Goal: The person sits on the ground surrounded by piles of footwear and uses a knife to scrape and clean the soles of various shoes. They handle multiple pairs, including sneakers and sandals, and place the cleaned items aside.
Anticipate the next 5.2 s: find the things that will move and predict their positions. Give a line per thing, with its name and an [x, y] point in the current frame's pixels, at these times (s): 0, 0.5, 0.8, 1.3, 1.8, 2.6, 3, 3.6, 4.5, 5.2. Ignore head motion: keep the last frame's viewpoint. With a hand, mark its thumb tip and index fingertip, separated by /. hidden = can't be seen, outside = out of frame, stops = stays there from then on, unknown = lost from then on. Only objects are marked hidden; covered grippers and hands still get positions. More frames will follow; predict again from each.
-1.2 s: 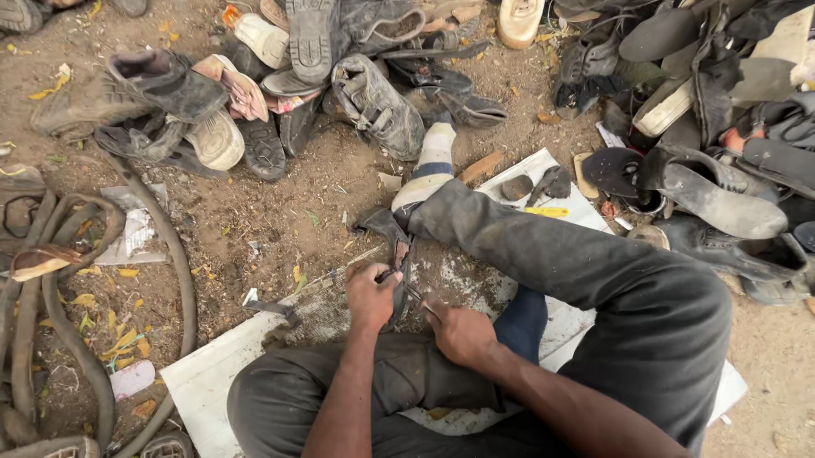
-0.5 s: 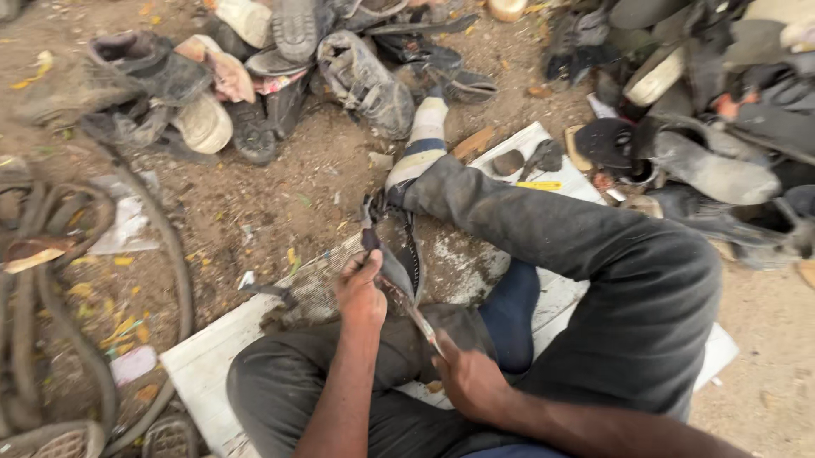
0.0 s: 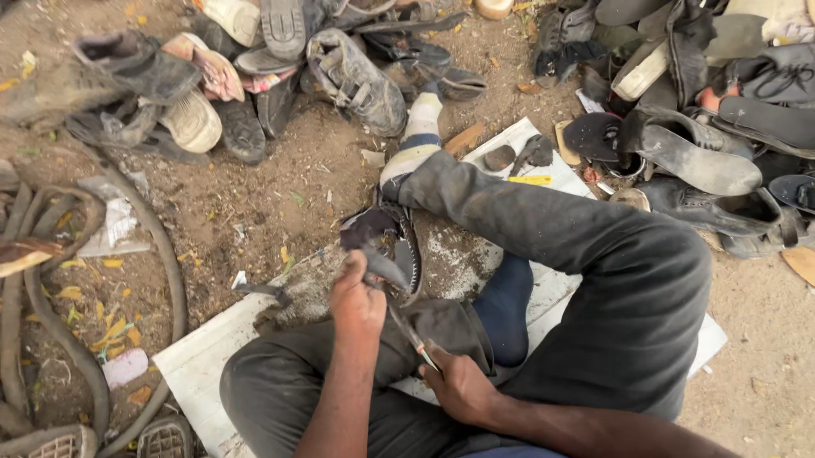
knife with red and white band: [414, 341] [460, 308] [433, 296] [452, 289] [492, 266] [425, 230] [397, 216] [400, 257] [461, 312] [476, 274]
dark fabric shoe upper: [373, 239] [324, 237] [315, 260] [326, 267] [359, 240] [338, 253] [349, 270] [354, 253] hidden hidden
black grid-pattern sole: [404, 254] [405, 259] [405, 259] [405, 259] [393, 169] [390, 159] [390, 159] [390, 159] [390, 159] [331, 267]
left hand: [354, 255]/[358, 256] [350, 273]/[320, 233] [375, 274]/[349, 237] [379, 301]/[382, 294] [441, 243]/[438, 233] [408, 222]/[408, 219] [364, 217]/[371, 220] [321, 224]/[324, 228] [457, 179]/[444, 154] [328, 306]/[319, 295]
right hand: [429, 373]/[432, 343] [463, 331]/[463, 306] [450, 330]/[451, 306] [473, 331]/[468, 297] [503, 306]/[503, 271] [432, 262]/[433, 245] [409, 265]/[417, 250] [394, 263]/[400, 237] [464, 326]/[457, 306] [488, 310]/[480, 288]

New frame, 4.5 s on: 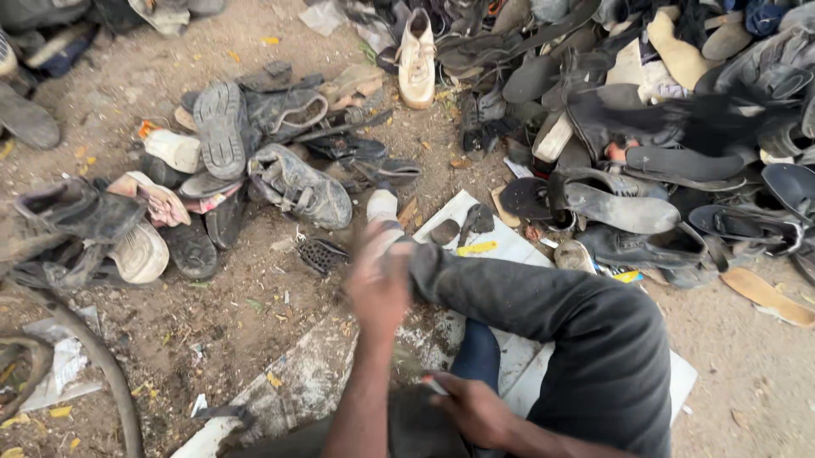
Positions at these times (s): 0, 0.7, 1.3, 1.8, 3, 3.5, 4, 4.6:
knife with red and white band: [429, 380] [438, 338] [406, 337] [399, 343] [286, 313] [354, 302] [354, 328] [354, 331]
black grid-pattern sole: [329, 258] [300, 352] hidden hidden hidden hidden hidden hidden
dusty grey strap sneaker: [301, 187] [301, 187] [301, 187] [290, 182] [263, 311] [239, 342] stops
left hand: [396, 256]/[381, 234] [303, 393]/[293, 384] [281, 247]/[267, 225] [289, 220]/[284, 203] [288, 349]/[282, 338] outside outside outside
right hand: [434, 395]/[425, 374] [455, 374]/[446, 350] [424, 366]/[423, 344] [420, 358]/[419, 339] [315, 319]/[286, 298] [373, 318]/[350, 294] [358, 338]/[338, 319] [359, 340]/[337, 323]

